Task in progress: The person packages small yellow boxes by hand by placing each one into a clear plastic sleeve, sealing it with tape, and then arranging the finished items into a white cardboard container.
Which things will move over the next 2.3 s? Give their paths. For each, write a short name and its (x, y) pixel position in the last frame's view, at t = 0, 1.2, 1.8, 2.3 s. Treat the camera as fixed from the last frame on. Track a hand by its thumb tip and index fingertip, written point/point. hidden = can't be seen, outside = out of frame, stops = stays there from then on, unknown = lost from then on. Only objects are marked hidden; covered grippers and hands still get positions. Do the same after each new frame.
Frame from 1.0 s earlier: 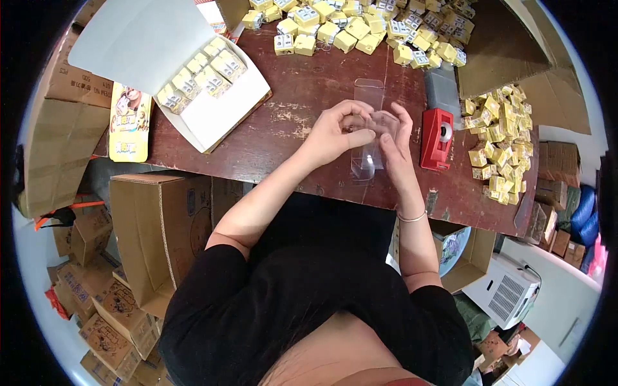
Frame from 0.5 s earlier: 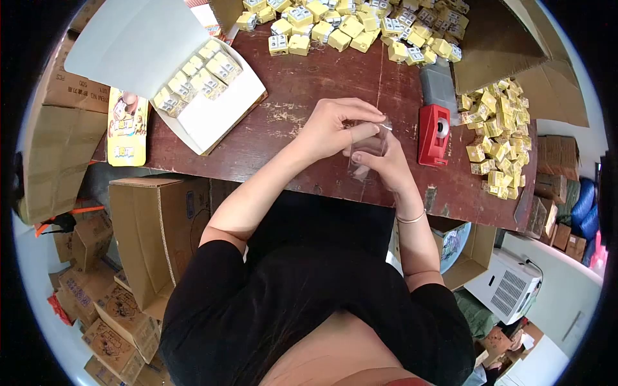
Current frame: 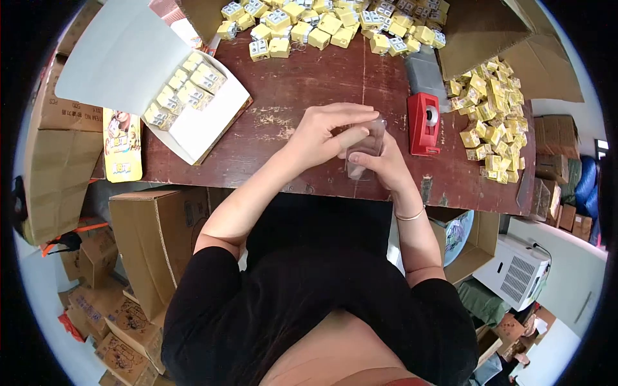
clear plastic sleeve: (365, 145) (381, 121) (329, 123) (336, 136)
small yellow box: (470, 139) (468, 137) (383, 138) (354, 121)
left hand: (363, 129)/(373, 116) (388, 131)/(389, 117) (330, 126)/(335, 112) (338, 153)/(327, 119)
right hand: (350, 157)/(352, 128) (473, 137)/(482, 135) (381, 141)/(381, 122) (358, 131)/(349, 108)

